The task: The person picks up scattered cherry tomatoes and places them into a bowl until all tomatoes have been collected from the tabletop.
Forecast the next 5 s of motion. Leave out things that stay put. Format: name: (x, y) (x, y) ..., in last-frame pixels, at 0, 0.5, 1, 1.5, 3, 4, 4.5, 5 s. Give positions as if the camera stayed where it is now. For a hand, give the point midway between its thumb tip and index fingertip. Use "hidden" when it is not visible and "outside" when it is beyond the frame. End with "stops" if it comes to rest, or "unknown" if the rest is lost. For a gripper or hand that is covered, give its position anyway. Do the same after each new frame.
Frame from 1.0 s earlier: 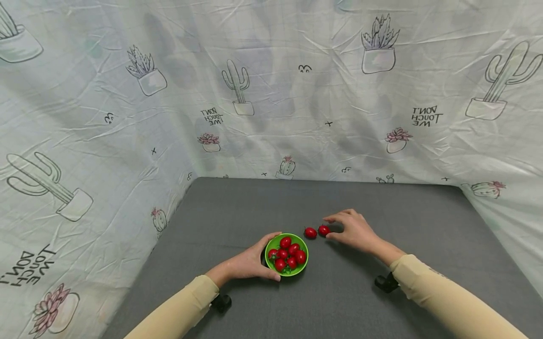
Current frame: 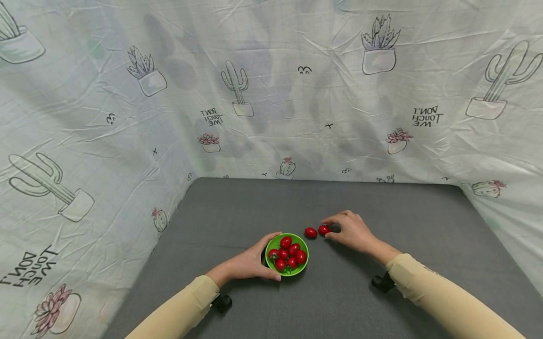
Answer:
red cherry tomato: (324, 230) (324, 230) (324, 230) (328, 222) (321, 218) (303, 234) (299, 244) (295, 256)
right hand: (323, 231) (323, 232) (324, 232) (327, 224) (320, 222) (302, 237) (298, 247) (294, 258)

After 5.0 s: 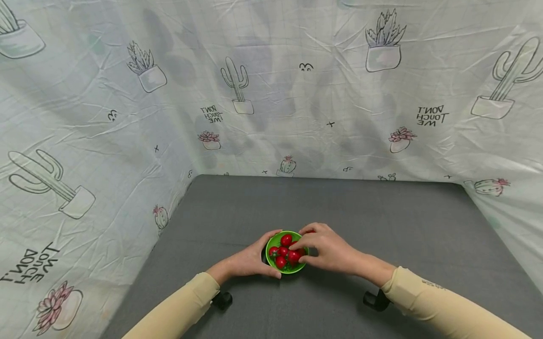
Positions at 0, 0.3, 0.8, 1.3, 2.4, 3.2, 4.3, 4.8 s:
right hand: (293, 259) (293, 262) (295, 258) (302, 247) (308, 226) (309, 227) (310, 231) (309, 233)

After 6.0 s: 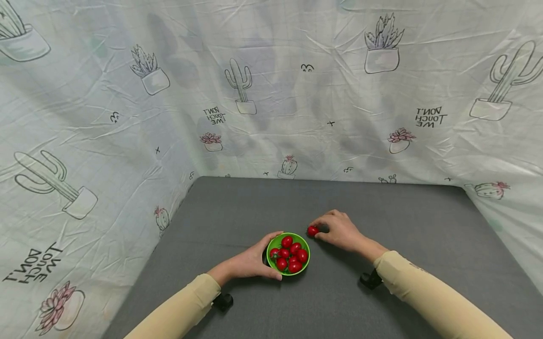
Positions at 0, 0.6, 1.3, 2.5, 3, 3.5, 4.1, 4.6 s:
red cherry tomato: (313, 231) (315, 223) (315, 223) (305, 231) (300, 235) (297, 241) (293, 245) (293, 247)
right hand: (311, 234) (314, 228) (314, 227) (303, 235) (298, 239) (294, 244) (291, 248) (290, 250)

